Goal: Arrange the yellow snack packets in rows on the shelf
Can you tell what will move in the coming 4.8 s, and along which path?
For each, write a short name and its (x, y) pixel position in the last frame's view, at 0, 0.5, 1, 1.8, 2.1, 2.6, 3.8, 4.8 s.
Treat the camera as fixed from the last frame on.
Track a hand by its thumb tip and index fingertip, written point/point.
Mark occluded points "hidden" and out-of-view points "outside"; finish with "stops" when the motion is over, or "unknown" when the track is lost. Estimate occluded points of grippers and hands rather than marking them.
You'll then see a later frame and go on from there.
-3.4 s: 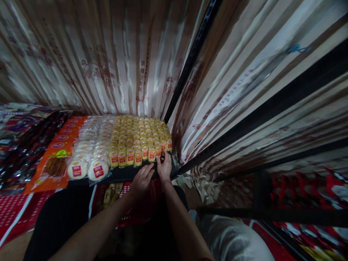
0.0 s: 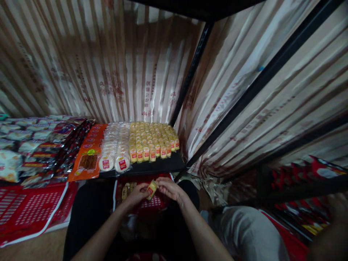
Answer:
yellow snack packet: (152, 189) (150, 181) (153, 174) (173, 160) (176, 154) (175, 150) stops
left hand: (152, 193)/(153, 189) (151, 180)/(150, 179) unknown
right hand: (155, 185)/(157, 184) (154, 175)/(153, 174) (158, 173)/(159, 172) (173, 164)/(175, 158) (176, 155)/(180, 151) (175, 151)/(179, 147) (172, 157)/(176, 151) unknown

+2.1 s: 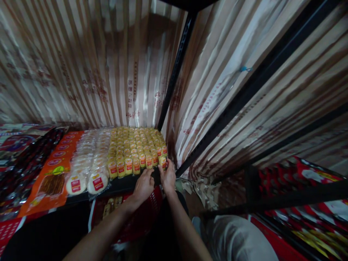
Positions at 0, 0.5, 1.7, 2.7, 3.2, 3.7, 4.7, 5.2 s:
yellow snack packet: hidden hidden hidden hidden hidden hidden (138, 191) (151, 175)
left hand: (151, 178)/(154, 171) (151, 178)/(155, 170) (143, 204)/(151, 197) unknown

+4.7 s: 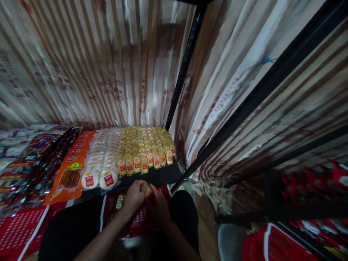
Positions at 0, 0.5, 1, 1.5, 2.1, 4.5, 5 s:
yellow snack packet: (147, 190) (159, 175) (166, 155) (174, 148) (173, 152) stops
left hand: (144, 185)/(147, 186) (156, 175)/(157, 166) (163, 156)/(164, 148) (172, 148)/(175, 142) (175, 152)/(177, 149) unknown
right hand: (147, 198)/(149, 185) (160, 180)/(163, 169) (171, 173)/(176, 163) (164, 169)/(167, 159) (167, 168)/(169, 161) unknown

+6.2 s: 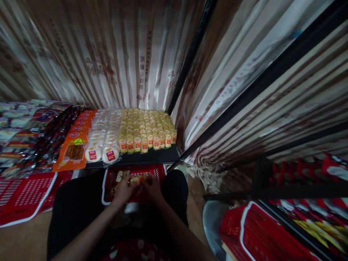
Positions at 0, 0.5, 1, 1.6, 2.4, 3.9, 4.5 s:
yellow snack packet: (138, 180) (148, 165) (154, 148) (151, 146) (151, 143) stops
left hand: (134, 182)/(134, 177) (144, 164)/(146, 156) (152, 147)/(154, 143) (147, 146)/(149, 139) (150, 155)/(154, 150) stops
right hand: (142, 181)/(145, 174) (151, 171)/(151, 163) (154, 156)/(157, 147) (153, 153)/(154, 147) (157, 151)/(157, 143) (154, 151)/(155, 147) (154, 152)/(152, 150)

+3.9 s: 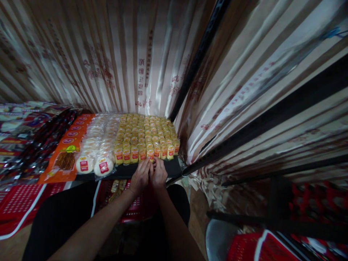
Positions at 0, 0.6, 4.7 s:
left hand: (148, 171)/(151, 163) (147, 172)/(151, 162) (128, 194)/(129, 200)
right hand: (152, 164)/(153, 158) (152, 164)/(151, 161) (131, 188)/(130, 188)

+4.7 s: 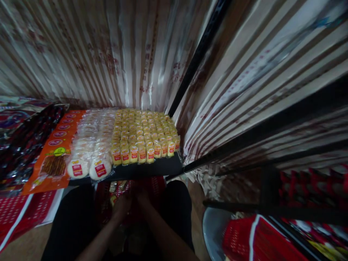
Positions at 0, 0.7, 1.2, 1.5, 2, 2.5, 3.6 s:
yellow snack packet: hidden (152, 186) (169, 167) (166, 152) (174, 148) (178, 149) (180, 148)
left hand: (129, 195)/(131, 200) (150, 184)/(149, 178) (168, 169)/(166, 162) (166, 154)/(162, 148) (174, 150)/(172, 143) (177, 149)/(178, 145) (178, 166)/(180, 158)
right hand: (132, 188)/(131, 188) (157, 195)/(155, 188) (171, 177)/(175, 165) (169, 168)/(174, 156) (166, 166)/(168, 154) (170, 168)/(168, 159) (171, 163)/(173, 153)

